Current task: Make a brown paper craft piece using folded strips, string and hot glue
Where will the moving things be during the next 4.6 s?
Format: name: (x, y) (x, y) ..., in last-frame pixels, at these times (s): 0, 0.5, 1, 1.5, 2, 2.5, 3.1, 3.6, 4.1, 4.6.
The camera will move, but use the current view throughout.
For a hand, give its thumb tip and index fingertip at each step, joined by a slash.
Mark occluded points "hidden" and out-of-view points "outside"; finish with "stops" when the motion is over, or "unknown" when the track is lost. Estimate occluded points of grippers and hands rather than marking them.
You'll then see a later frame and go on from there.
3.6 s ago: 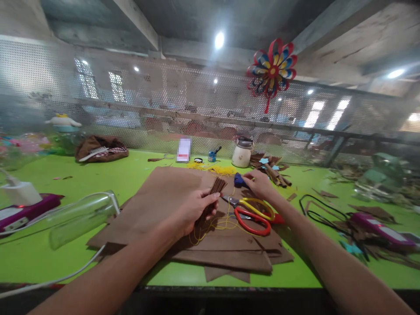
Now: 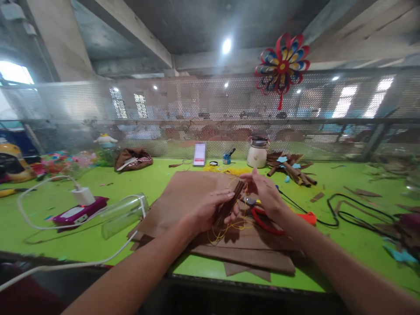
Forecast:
pleated brown paper bundle: (230, 199) (229, 210) (232, 186) (238, 173) (223, 176) (220, 184) (224, 181) (219, 179) (222, 197) (218, 199)
yellow string: (224, 230) (224, 233) (231, 215) (231, 210) (231, 214) (225, 223) (226, 220) (228, 216) (215, 229) (226, 223)
left hand: (234, 194)/(241, 199) (235, 194)/(249, 205) (214, 175)/(239, 191) unknown
right hand: (253, 170)/(241, 178) (243, 188)/(232, 184) (250, 175)/(250, 179) (256, 170)/(258, 174) (242, 180)/(243, 181) (224, 198)/(221, 208) (225, 196)/(222, 205) (235, 187)/(237, 199) (240, 196)/(232, 179) (277, 168)/(277, 180)

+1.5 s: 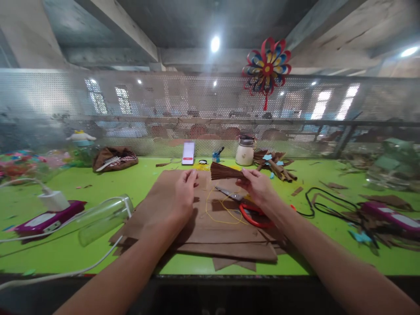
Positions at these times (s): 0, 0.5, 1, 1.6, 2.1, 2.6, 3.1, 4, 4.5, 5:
pleated brown paper bundle: (226, 172) (211, 176) (208, 184) (212, 181) (208, 178) (210, 196) (207, 198) (216, 210) (222, 214) (225, 214)
yellow string: (220, 208) (219, 213) (213, 222) (214, 219) (217, 214) (203, 228) (214, 221) (228, 220) (219, 197) (220, 196)
right hand: (242, 169)/(245, 172) (229, 178)/(230, 180) (212, 197)/(210, 207) (213, 195)/(210, 204) (223, 186)/(225, 198) (227, 194)/(220, 178) (261, 166)/(262, 178) (267, 155)/(270, 165) (236, 205)/(227, 206) (242, 175)/(246, 187)

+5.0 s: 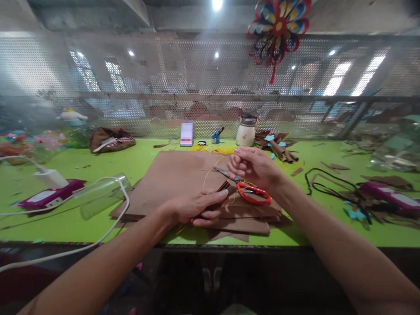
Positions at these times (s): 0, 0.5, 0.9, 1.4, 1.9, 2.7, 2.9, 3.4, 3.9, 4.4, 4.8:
pleated brown paper bundle: (218, 192) (223, 193) (223, 193) (211, 186) (222, 192) (199, 162) (197, 160) (191, 167) (193, 166) (216, 178) (218, 179)
yellow string: (213, 175) (214, 175) (213, 176) (200, 218) (197, 217) (211, 199) (207, 203) (203, 204) (200, 202) (210, 212) (206, 212)
left hand: (227, 195)/(223, 210) (231, 195)/(226, 208) (232, 194)/(228, 209) (223, 179)/(222, 193) (237, 193)/(235, 199) (209, 167)/(206, 166) (206, 165)/(205, 163) (200, 167)/(197, 168) (198, 165)/(202, 164) (219, 182)/(225, 186) (218, 183)/(224, 192)
right hand: (236, 154)/(241, 166) (240, 148)/(249, 159) (242, 147)/(251, 157) (233, 155)/(232, 160) (246, 142)/(244, 148) (226, 163)/(231, 171) (203, 193)/(214, 204) (202, 203)/(211, 212) (205, 206)/(220, 212) (229, 172)/(219, 159) (249, 161)/(250, 171)

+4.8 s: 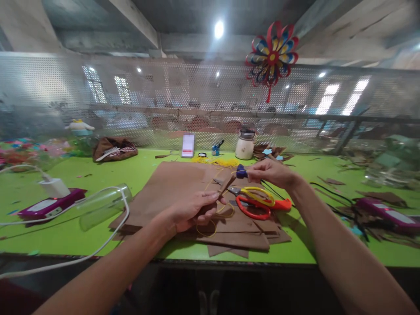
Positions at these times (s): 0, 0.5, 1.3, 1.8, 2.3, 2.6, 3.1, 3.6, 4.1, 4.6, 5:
pleated brown paper bundle: (220, 192) (227, 196) (231, 203) (232, 203) (223, 193) (195, 173) (190, 173) (179, 178) (180, 193) stops
yellow string: (207, 224) (217, 211) (217, 194) (216, 194) (226, 216) (214, 213) (203, 208) (198, 204) (197, 213) (196, 218) (193, 226)
left hand: (219, 195)/(225, 205) (224, 198)/(228, 212) (234, 209)/(226, 219) (235, 210)/(228, 222) (224, 195)/(224, 205) (198, 172)/(204, 176) (193, 174)/(198, 171) (176, 168)/(180, 168) (179, 176)/(180, 181) (177, 177)/(177, 181) (177, 173)/(180, 176)
right hand: (249, 174)/(250, 184) (259, 148)/(256, 159) (256, 149)/(259, 161) (255, 150)/(258, 161) (254, 152)/(254, 162) (242, 161)/(242, 169) (200, 207)/(208, 221) (203, 217)/(205, 226) (186, 233)/(192, 245) (168, 266)/(173, 273) (193, 257)/(199, 260)

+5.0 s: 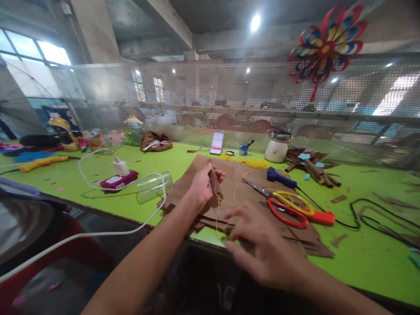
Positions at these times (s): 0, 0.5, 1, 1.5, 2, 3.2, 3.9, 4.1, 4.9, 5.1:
pleated brown paper bundle: (215, 183) (225, 173) (224, 178) (228, 173) (229, 178) (246, 195) (246, 197) (250, 199) (257, 201) (259, 204)
yellow string: (224, 214) (235, 231) (236, 235) (240, 231) (237, 235) (230, 241) (232, 240) (232, 240) (236, 239) (234, 237)
left hand: (212, 164)/(215, 167) (227, 164)/(230, 169) (224, 166)/(227, 171) (229, 165)/(234, 168) (233, 170)/(233, 170) (251, 185)/(257, 200) (251, 187)/(258, 205) (255, 191)/(258, 208) (265, 199)/(258, 212) (265, 203)/(257, 216)
right hand: (233, 239)/(237, 243) (228, 188)/(230, 195) (223, 193)/(227, 203) (228, 192)/(227, 198) (226, 195)/(227, 200) (275, 177)/(276, 185) (291, 160)/(292, 172) (291, 155)/(293, 169) (295, 153)/(302, 164) (302, 151)/(310, 161)

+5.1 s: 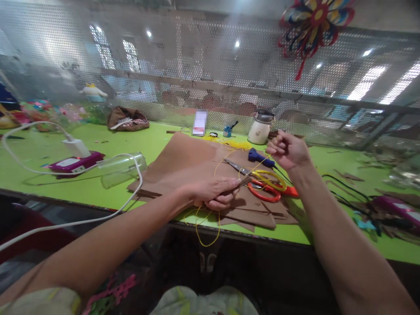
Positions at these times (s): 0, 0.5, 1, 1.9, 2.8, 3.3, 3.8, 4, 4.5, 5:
pleated brown paper bundle: (234, 185) (204, 158) (198, 158) (201, 155) (204, 155) (210, 147) (202, 149) (204, 149) (231, 152) (248, 167)
yellow string: (209, 218) (209, 205) (204, 200) (211, 199) (213, 201) (215, 196) (212, 192) (213, 192) (212, 199) (215, 200)
left hand: (241, 184)/(232, 197) (206, 146)/(211, 152) (197, 147)/(199, 148) (201, 146)/(204, 146) (204, 147)/(209, 148) (219, 158)/(222, 159) (213, 156)/(215, 158) (214, 155)/(217, 157) (229, 172)/(232, 176) (231, 177)/(236, 187)
right hand: (280, 131)/(287, 142) (241, 150)/(240, 159) (201, 192)/(208, 203) (210, 170)/(210, 166) (209, 171)/(209, 178) (212, 171)/(212, 173) (217, 168)/(214, 175) (213, 172)/(214, 181) (250, 144)/(246, 136) (261, 153)/(252, 150)

